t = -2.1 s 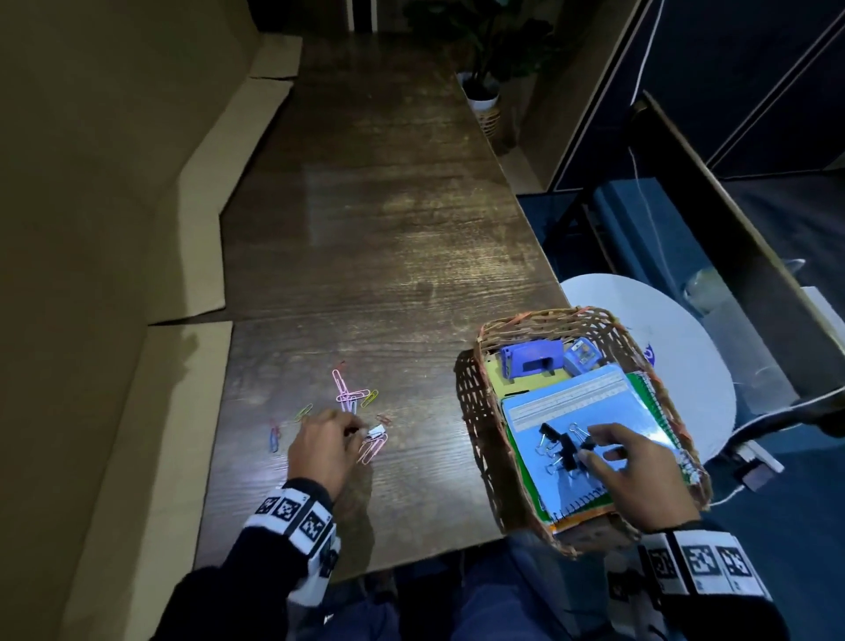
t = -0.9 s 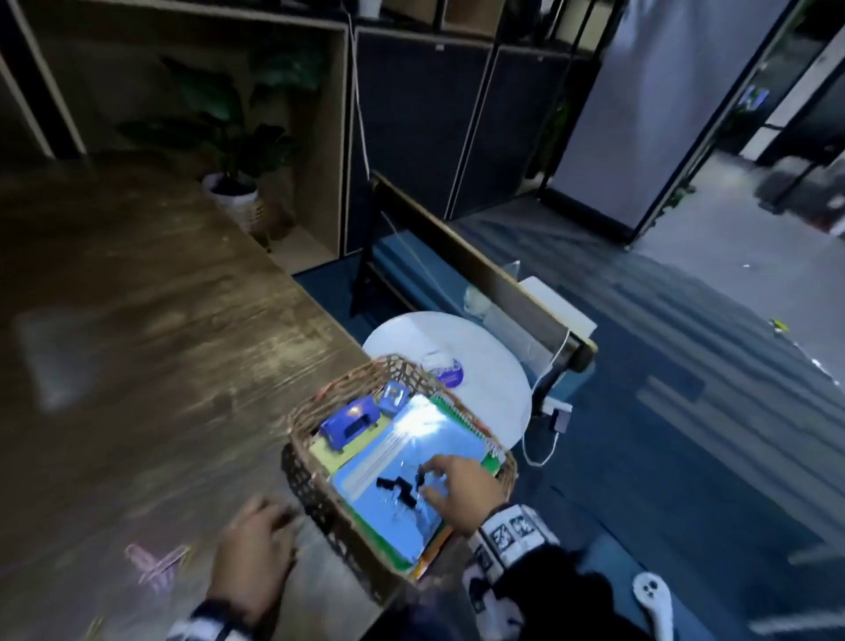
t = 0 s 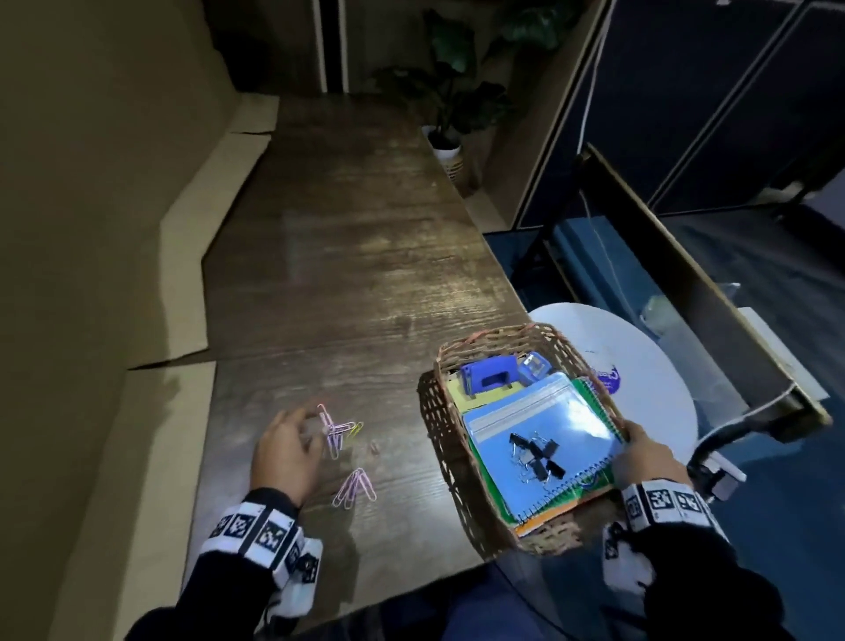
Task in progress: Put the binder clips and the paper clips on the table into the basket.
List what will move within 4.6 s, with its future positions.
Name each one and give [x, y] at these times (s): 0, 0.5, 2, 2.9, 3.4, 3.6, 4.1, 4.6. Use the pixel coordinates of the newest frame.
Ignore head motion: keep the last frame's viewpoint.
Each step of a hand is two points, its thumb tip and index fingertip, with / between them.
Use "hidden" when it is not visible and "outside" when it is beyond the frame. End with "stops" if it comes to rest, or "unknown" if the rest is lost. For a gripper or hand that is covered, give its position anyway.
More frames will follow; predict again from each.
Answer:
wicker basket of stationery: [531, 430] [473, 405] [490, 402] stops
pale green paper clip: [294, 488] [294, 488] [294, 488] hidden hidden hidden [299, 484] [262, 495]
left hand: [320, 431]/[318, 415] [265, 475]/[260, 460] [326, 508]/[341, 478] [336, 463]/[351, 462] [339, 451]/[342, 429] [287, 501]/[302, 474] [289, 493]/[289, 495] [248, 512]/[259, 505]
right hand: [628, 454]/[621, 423] [520, 400]/[534, 368] [390, 472]/[376, 460] [469, 429]/[461, 424] [504, 432]/[490, 423] [453, 435]/[445, 429] [328, 487]/[318, 479] [324, 502]/[323, 492]

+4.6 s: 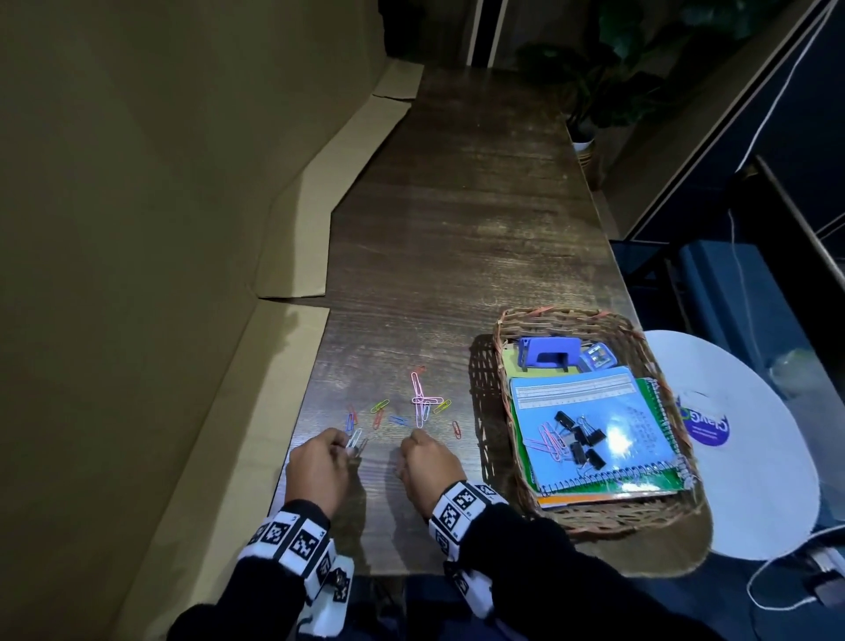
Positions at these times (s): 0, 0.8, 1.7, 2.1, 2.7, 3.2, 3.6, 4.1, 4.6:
blue paper clip: [350, 424] [350, 424] [348, 426] [370, 431] hidden hidden hidden hidden hidden
left hand: [340, 452]/[352, 449] [550, 439]/[527, 400] [345, 428]/[344, 432] [365, 433]/[366, 436] [504, 400]/[518, 384] [344, 417]/[348, 410] [359, 415]/[350, 408] [343, 432]/[354, 427] [504, 380]/[518, 384]
right hand: [405, 464]/[405, 455] [652, 477]/[640, 470] [470, 427]/[463, 415] [464, 437]/[451, 437] [547, 478]/[532, 468] [498, 417]/[490, 395] [378, 419]/[386, 415] [395, 418]/[395, 414] [484, 477]/[469, 461]

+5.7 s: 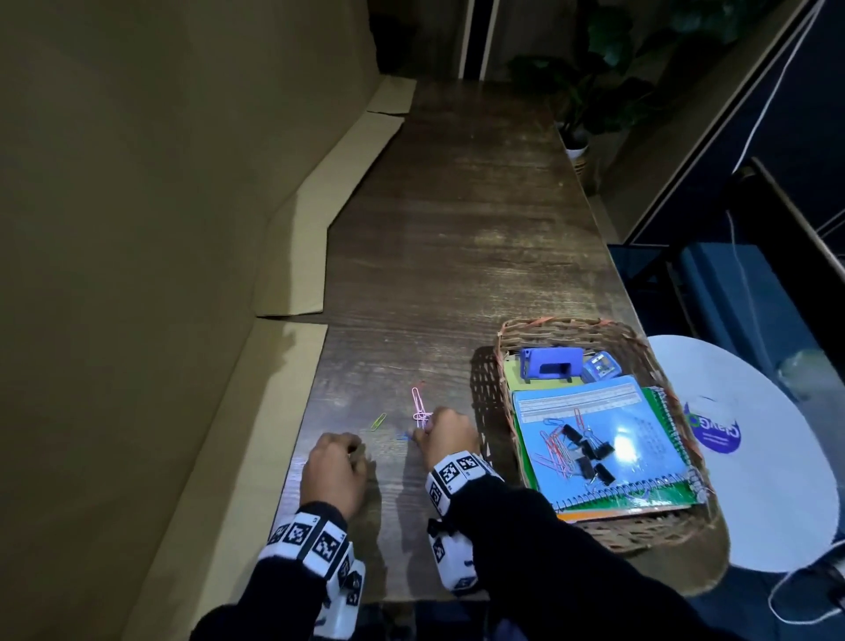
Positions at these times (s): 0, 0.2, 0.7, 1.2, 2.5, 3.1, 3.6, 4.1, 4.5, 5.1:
large pink paper clip: [424, 415] [424, 415] [436, 418] [481, 429] hidden hidden hidden hidden hidden hidden
yellow paper clip: [446, 421] [446, 421] [446, 421] [446, 421] [446, 421] [446, 421] [446, 421] [446, 421] [446, 421] [487, 426]
left hand: [363, 452]/[361, 445] [368, 440]/[369, 435] [414, 415]/[421, 412] [422, 414]/[420, 412] [432, 408]/[420, 408] [391, 433]/[401, 422] [402, 438]/[409, 438] [533, 425]/[538, 434] [411, 410]/[412, 398] [375, 439]/[382, 437]
right hand: [413, 428]/[428, 429] [426, 432]/[431, 434] [440, 441]/[437, 445] [496, 446]/[489, 439] [467, 455]/[455, 440] [472, 444]/[463, 438] [467, 450]/[453, 434] [600, 454]/[601, 435] [543, 452]/[539, 432] [474, 470]/[466, 474]

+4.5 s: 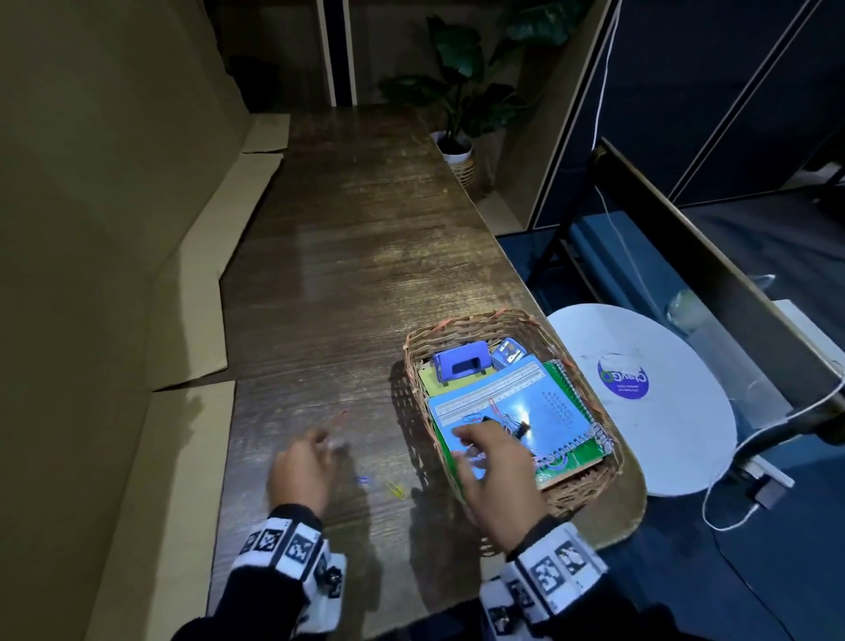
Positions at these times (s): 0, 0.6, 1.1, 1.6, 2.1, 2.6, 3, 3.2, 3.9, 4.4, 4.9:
yellow paper clip: [397, 492] [423, 461] [444, 435] hidden hidden hidden hidden hidden hidden hidden hidden
small blue paper clip: [363, 480] [363, 480] [363, 480] [363, 480] [363, 480] hidden hidden hidden [453, 417] hidden hidden
red paper clip: [338, 416] [338, 416] [338, 416] [338, 416] [335, 415] hidden hidden hidden [343, 443] [387, 419] [444, 387]
left hand: [330, 446]/[331, 433] [304, 484]/[311, 480] [299, 489]/[307, 498] [451, 412]/[462, 405] [333, 419]/[337, 415] [334, 426]/[338, 422] [323, 433]/[332, 431] [319, 440]/[329, 437] [336, 447]/[354, 448] [356, 438]/[360, 446] [451, 387]/[453, 385]
right hand: [455, 452]/[449, 433] [409, 486]/[404, 491] [452, 442]/[436, 436] [526, 418]/[510, 400] [388, 469]/[373, 458] [392, 551]/[390, 537] [413, 508]/[390, 490] [411, 521]/[389, 495] [465, 413]/[439, 405] [495, 393]/[477, 382] [551, 390]/[536, 380]

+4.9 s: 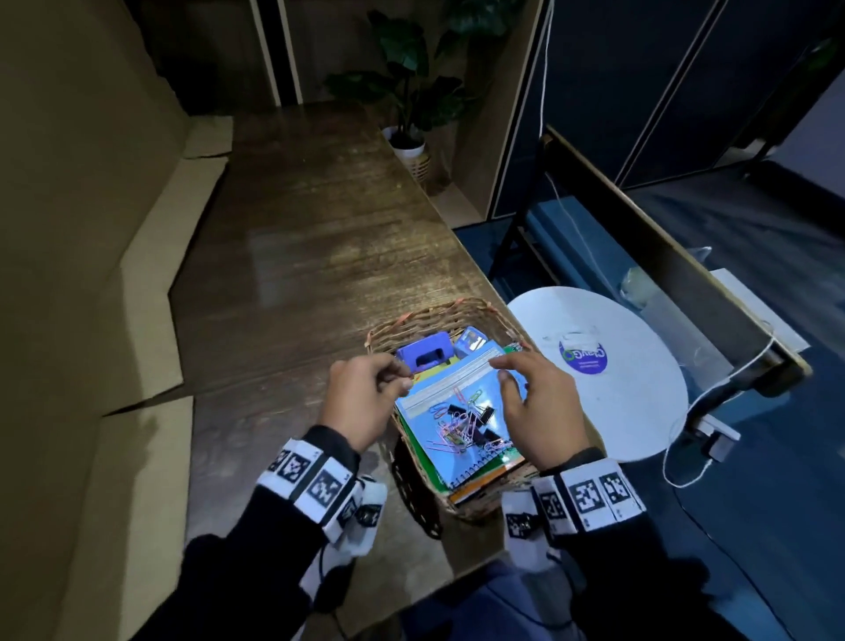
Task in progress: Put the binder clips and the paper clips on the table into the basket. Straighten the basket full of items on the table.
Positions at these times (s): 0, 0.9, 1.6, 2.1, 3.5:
wicker basket of stationery: [462, 403] [472, 405] [476, 400] [459, 315] [424, 221]
left hand: [410, 379]/[412, 377] [425, 469]/[404, 438] [454, 483]/[433, 418] [424, 391]/[412, 346] [383, 259]/[370, 244]
right hand: [506, 372]/[491, 364] [561, 363]/[557, 344] [574, 450]/[551, 421] [547, 359]/[528, 332] [470, 238]/[472, 252]

